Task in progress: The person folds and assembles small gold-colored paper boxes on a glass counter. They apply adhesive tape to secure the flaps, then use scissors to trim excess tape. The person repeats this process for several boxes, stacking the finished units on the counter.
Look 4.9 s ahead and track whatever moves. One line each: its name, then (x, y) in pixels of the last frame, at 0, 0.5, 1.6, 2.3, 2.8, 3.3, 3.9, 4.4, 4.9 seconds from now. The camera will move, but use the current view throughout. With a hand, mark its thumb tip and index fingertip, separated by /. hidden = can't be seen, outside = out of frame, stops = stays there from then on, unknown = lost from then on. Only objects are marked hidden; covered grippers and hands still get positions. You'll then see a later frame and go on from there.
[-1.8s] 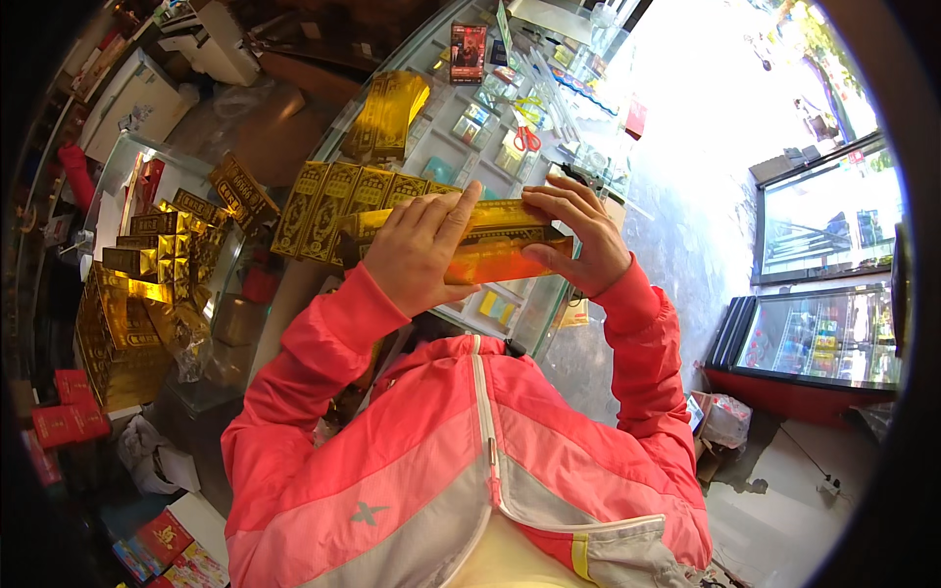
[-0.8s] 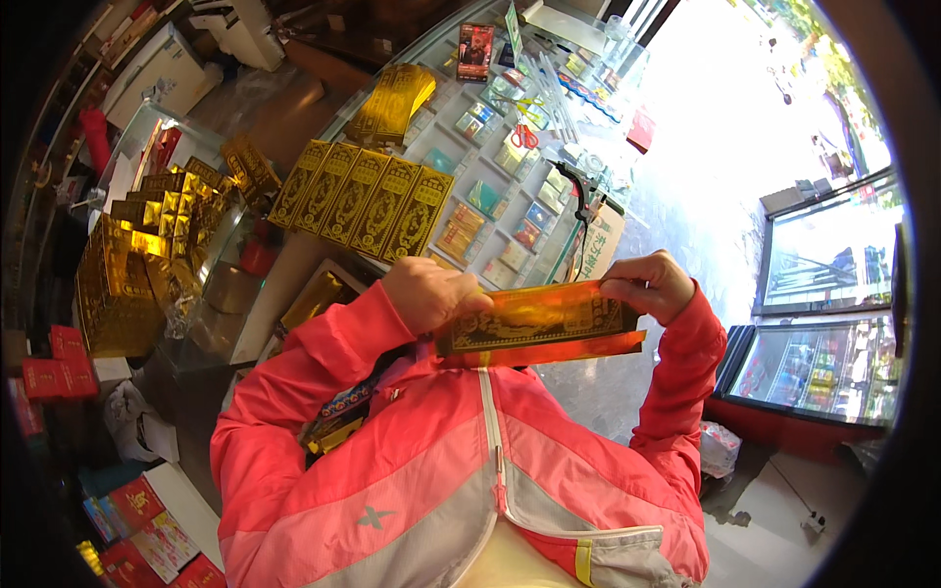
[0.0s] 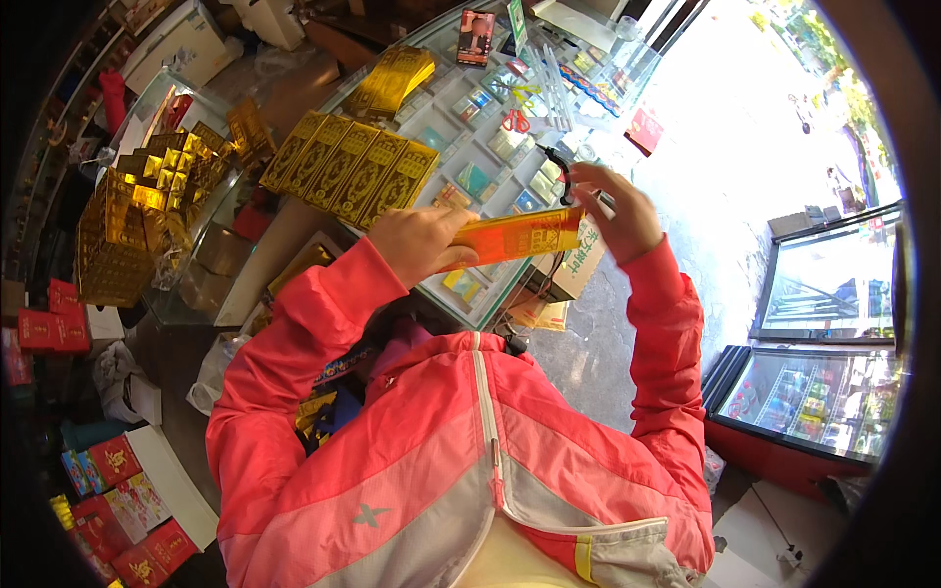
small gold paper box: (500, 238) (498, 289) (493, 198) (476, 205) (485, 220) (492, 228) (485, 233) (484, 232) (508, 174)
left hand: (476, 257)/(472, 217) (482, 259)/(451, 250) (515, 229)/(474, 179) (483, 228)/(480, 210) (501, 242)/(483, 213) (501, 252)/(502, 238) (504, 257)/(477, 230) (511, 259)/(477, 227) (532, 273)/(500, 232)
right hand: (575, 192)/(579, 172) (512, 256)/(517, 253) (532, 221)/(520, 206) (502, 219)/(504, 208) (501, 223)/(506, 190) (509, 211)/(501, 193) (492, 223)/(489, 197) (499, 230)/(498, 200) (591, 186)/(570, 195)

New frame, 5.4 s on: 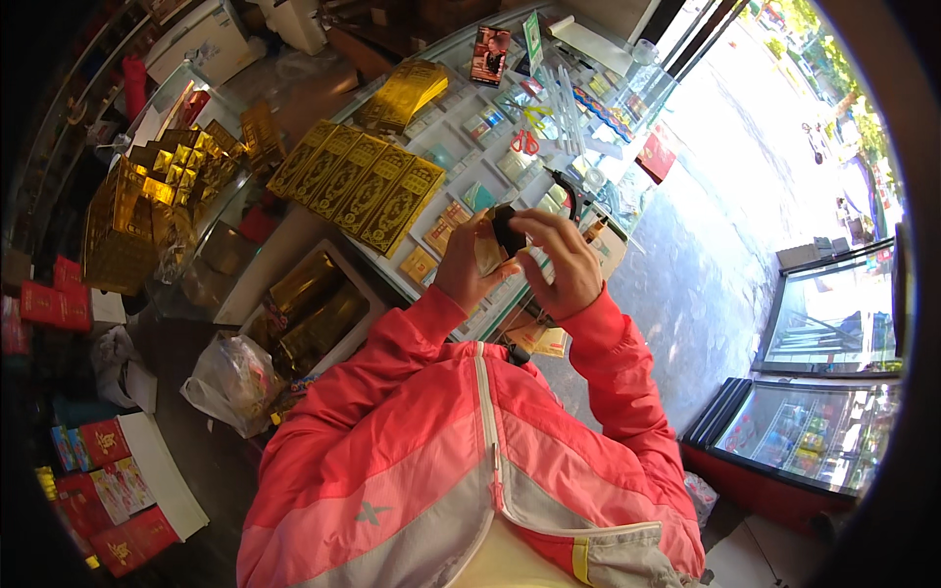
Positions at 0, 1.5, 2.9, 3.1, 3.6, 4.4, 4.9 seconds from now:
small gold paper box: (497, 238) (496, 233) (497, 245) (507, 250) (495, 235) (430, 215) (465, 230)
row of five gold paper boxes: (356, 185) (356, 185) (356, 185) (356, 185) (356, 185) (362, 188) (390, 196)
left hand: (515, 274)/(489, 215) (510, 252)/(502, 228) (523, 270)/(500, 234) (536, 281)/(513, 238) (446, 246)/(435, 222) (318, 164)/(299, 150) (343, 184)/(325, 161)
right hand: (530, 256)/(529, 225) (517, 237)/(526, 212) (519, 240)/(524, 222) (518, 243)/(528, 221) (506, 273)/(518, 267) (445, 263)/(468, 259) (483, 276)/(501, 276)

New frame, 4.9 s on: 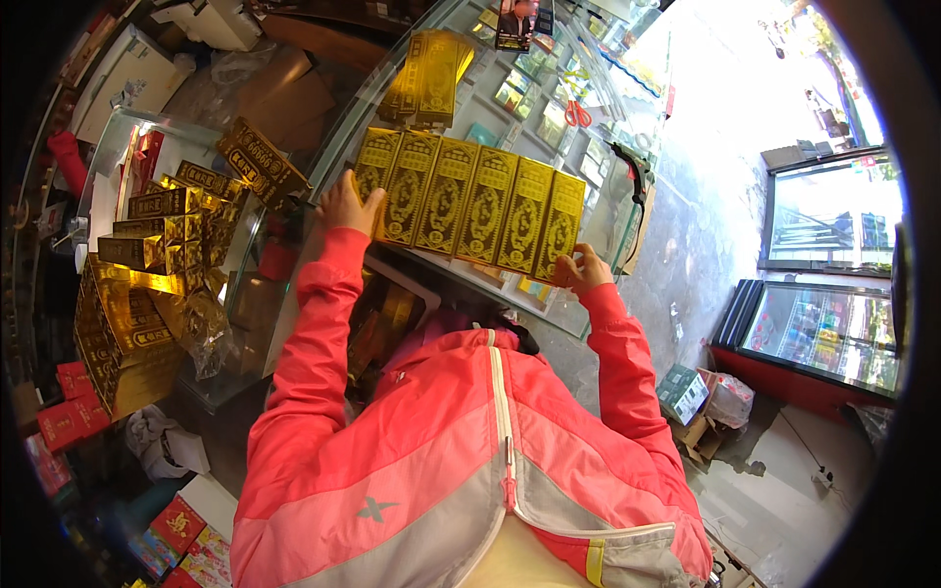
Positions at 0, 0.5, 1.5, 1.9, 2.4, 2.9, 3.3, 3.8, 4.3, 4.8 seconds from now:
small gold paper box: (559, 228) (585, 234) (579, 255) stops
row of five gold paper boxes: (448, 197) (474, 200) (466, 219) stops
large square frame of gold boxes: (129, 335) (129, 335) (129, 335) (130, 321) (92, 398) (151, 248) (576, 120) (537, 125) (518, 129) (513, 125)
left hand: (381, 192)/(348, 170) (414, 200)/(371, 170) (304, 218)/(263, 217) (132, 315)/(108, 340) (62, 454)/(62, 455) unknown
right hand: (559, 258)/(570, 251) (578, 256)/(590, 251) (602, 215)/(612, 215) (569, 231)/(575, 217) (605, 237)/(608, 218) (663, 98)/(602, 85) (645, 109)/(595, 104) (609, 147)/(576, 146) (586, 150)/(560, 150) (576, 150)/(556, 152)

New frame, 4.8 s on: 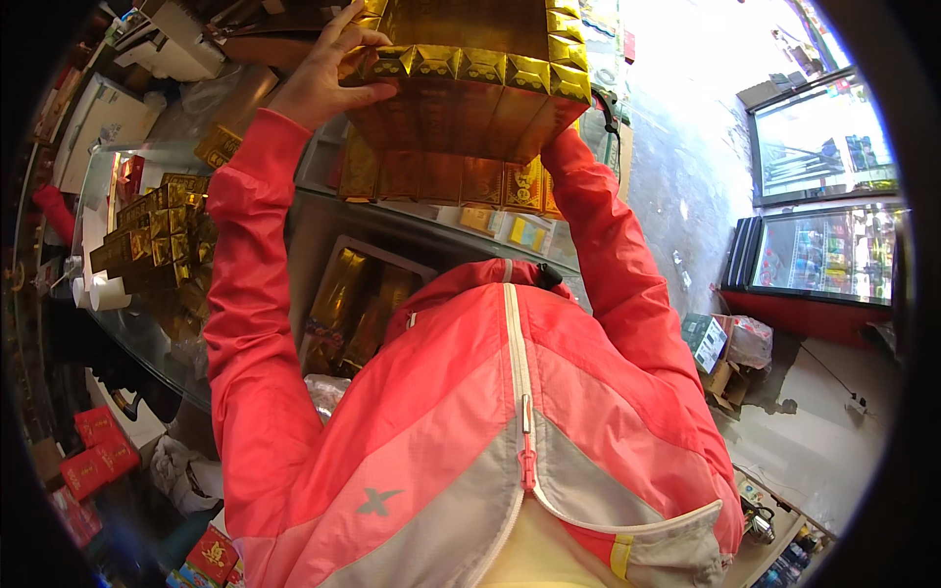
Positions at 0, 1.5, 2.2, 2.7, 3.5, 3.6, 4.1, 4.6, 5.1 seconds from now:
row of five gold paper boxes: (438, 173) (438, 173) (438, 173) (441, 179) (449, 178) (449, 177) (453, 180) (465, 186) (462, 191)
large square frame of gold boxes: (468, 71) (461, 55) (457, 61) (458, 63) (459, 54) (458, 53) (457, 64) (459, 72) (465, 86)
left hand: (388, 82)/(386, 41) (399, 83)/(397, 43) (343, 139)/(336, 128) (366, 158)/(361, 133) (403, 169)/(365, 132) (403, 169)/(363, 131) (411, 167)/(369, 127) (391, 167)/(377, 130) (380, 165)/(368, 133)
right hand: (537, 89)/(519, 97) (643, 77)/(630, 69) (488, 96)/(468, 36) (485, 93)/(467, 33) (476, 88)/(468, 35) (478, 89)/(469, 36) (481, 88)/(473, 37) (488, 105)/(473, 48) (485, 116)/(466, 59)

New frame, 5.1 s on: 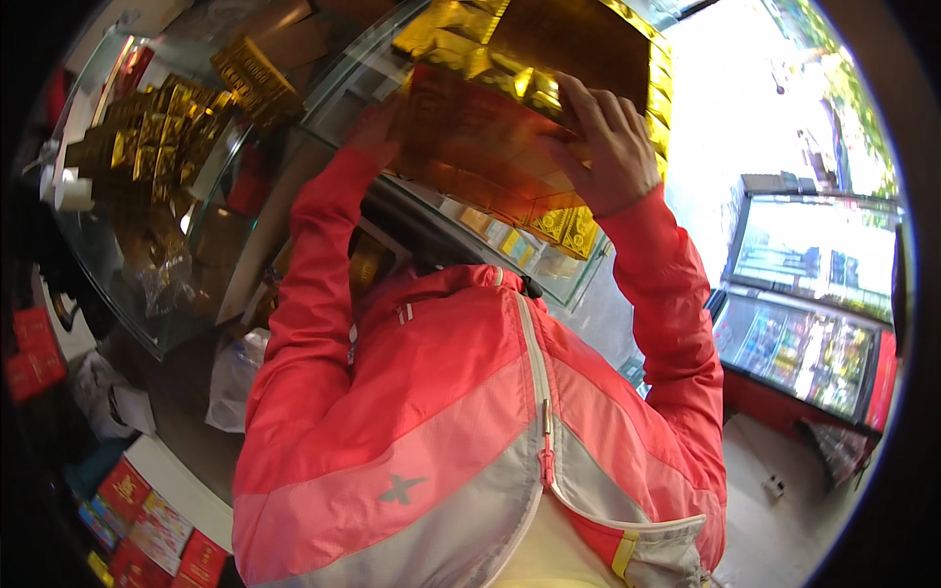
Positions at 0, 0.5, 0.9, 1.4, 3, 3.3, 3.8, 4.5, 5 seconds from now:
small gold paper box: (582, 232) (582, 232) (582, 232) (584, 223) (131, 292) (132, 256) stops
large square frame of gold boxes: (532, 96) (531, 73) (538, 75) stops
left hand: (400, 135)/(399, 98) (386, 123)/(386, 97) (392, 27)/outside (536, 255)/(541, 247) (141, 328)/(145, 329) (152, 332)/(156, 339) (332, 139)/(336, 122) (357, 87)/(374, 85) (343, 111)/(362, 106)
right hand: (555, 140)/(565, 79) (536, 132)/(546, 68) (568, 146)/(588, 84) (597, 188)/(604, 174) (476, 316)/(450, 276) (518, 275)/(502, 243) (687, 161)/(676, 146) (553, 200)/(559, 180) (606, 166)/(634, 106)

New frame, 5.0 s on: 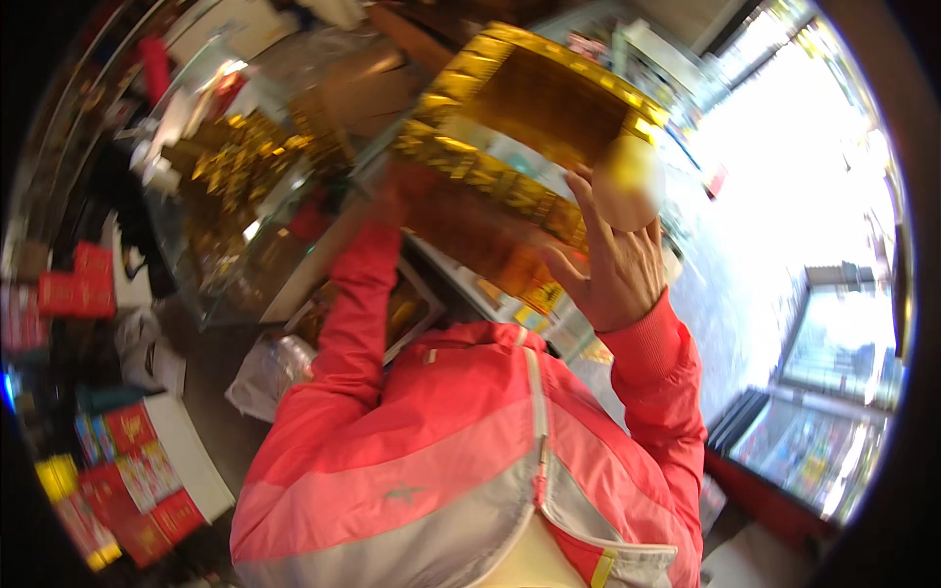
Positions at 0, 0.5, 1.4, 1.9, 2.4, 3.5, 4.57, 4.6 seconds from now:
small gold paper box: (204, 243) (204, 243) (191, 256) (252, 367) (273, 348) (571, 139) stops
row of five gold paper boxes: (478, 253) (478, 253) (478, 253) (478, 253) (478, 253) (497, 227) (532, 247) (531, 247)
large square frame of gold boxes: (522, 147) (518, 158) (243, 34) (114, 277) (150, 250) (160, 259) stops
left hand: (384, 171)/(404, 168) (326, 222)/(342, 216) (212, 269)/(196, 285) (286, 393)/(276, 389) (291, 374)/(273, 366) (437, 191)/(409, 164) (454, 283)/(476, 250) (454, 283)/(475, 250)
right hand: (561, 242)/(587, 181) (551, 224)/(567, 182) (261, 81)/outside (137, 303)/(126, 279) (150, 288)/(137, 267) (590, 146)/(590, 153) (546, 324)/(567, 280) (541, 321)/(561, 277)

